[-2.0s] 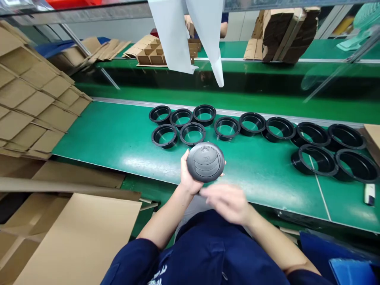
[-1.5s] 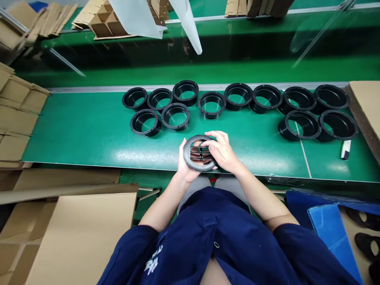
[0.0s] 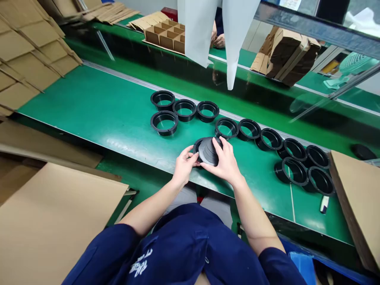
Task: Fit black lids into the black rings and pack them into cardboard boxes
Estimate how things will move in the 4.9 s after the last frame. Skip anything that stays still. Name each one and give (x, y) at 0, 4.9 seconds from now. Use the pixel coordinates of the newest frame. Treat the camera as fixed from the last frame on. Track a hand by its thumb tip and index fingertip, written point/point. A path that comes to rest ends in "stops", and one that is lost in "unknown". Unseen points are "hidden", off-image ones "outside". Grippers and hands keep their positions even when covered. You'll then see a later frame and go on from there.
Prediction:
left hand: (199, 153)/(194, 147) (234, 154)/(243, 146)

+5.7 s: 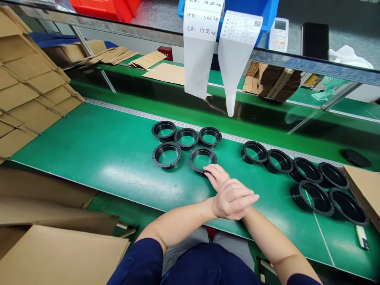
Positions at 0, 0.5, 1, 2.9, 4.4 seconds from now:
black ring: (254, 152) (252, 152) (220, 155) hidden hidden
left hand: (246, 209)/(258, 200) (247, 198)/(259, 195) (244, 193)/(257, 191) unknown
right hand: (205, 175)/(201, 170) (244, 160)/(244, 156) (220, 171)/(215, 163) outside outside

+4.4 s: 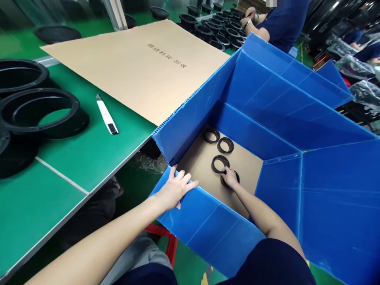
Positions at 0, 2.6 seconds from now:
right hand: (223, 174)/(222, 171) outside

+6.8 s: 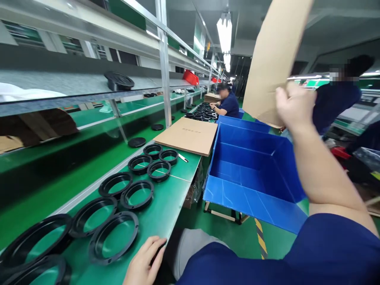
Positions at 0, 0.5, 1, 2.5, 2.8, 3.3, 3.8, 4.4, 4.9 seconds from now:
flat cardboard sheet: (276, 55) (190, 120) (190, 134) (192, 139) stops
black louvered lid: (137, 142) (137, 142) (137, 142) (113, 151) (133, 194) (151, 228) (144, 236) (135, 245) (126, 260)
right hand: (276, 88)/(279, 93) (203, 134)/(199, 130) (190, 153)/(190, 148) (110, 168)/(111, 137) (129, 223)/(128, 172) (143, 201)/(143, 197) (154, 218)/(140, 225) (150, 215)/(134, 230) (152, 269)/(126, 257)

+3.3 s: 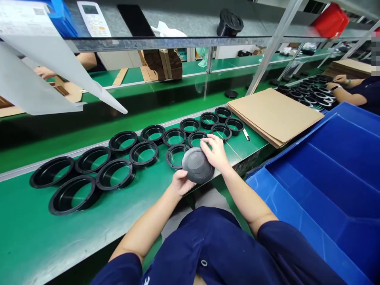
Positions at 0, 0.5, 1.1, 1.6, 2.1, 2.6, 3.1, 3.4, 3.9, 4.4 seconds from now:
black ring: (177, 156) (177, 156) (177, 156) (177, 156) (177, 156) (177, 156) (177, 156) (180, 170) (177, 165) (171, 167)
black louvered lid: (198, 165) (192, 166) (186, 167) (179, 170) (183, 153) (173, 170) (174, 169) (178, 167) (183, 168) (172, 174)
left hand: (189, 173)/(201, 156) (175, 156)/(194, 152) (167, 158)/(189, 154) (162, 163)/(183, 159) (156, 167)/(169, 169) (146, 178)/(150, 177) (160, 175)/(159, 174) (171, 172)/(167, 167) (180, 179)/(176, 172) (161, 179)/(156, 176)
right hand: (201, 144)/(201, 142) (203, 160)/(193, 158) (202, 156)/(189, 157) (190, 187)/(181, 168) (179, 170)/(178, 141) (170, 182)/(167, 155) (184, 162)/(180, 152) (190, 165)/(187, 158) (192, 160)/(184, 155) (182, 168)/(175, 161)

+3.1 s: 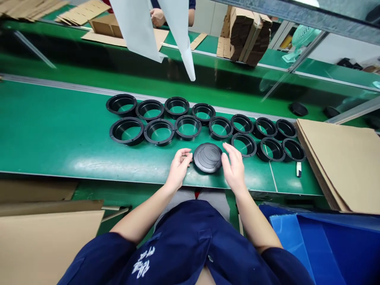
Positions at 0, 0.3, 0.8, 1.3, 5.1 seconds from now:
black ring: (208, 161) (212, 160) (214, 155) (208, 154) hidden
black louvered lid: (208, 157) (212, 157) (219, 162) (206, 162) hidden
left hand: (193, 154)/(191, 151) (205, 158)/(203, 151) (213, 172)/(214, 164) (194, 159)/(189, 152) unknown
right hand: (222, 157)/(221, 144) (223, 162)/(222, 152) (229, 159)/(222, 148) (219, 163)/(214, 151) (248, 93)/(246, 93)

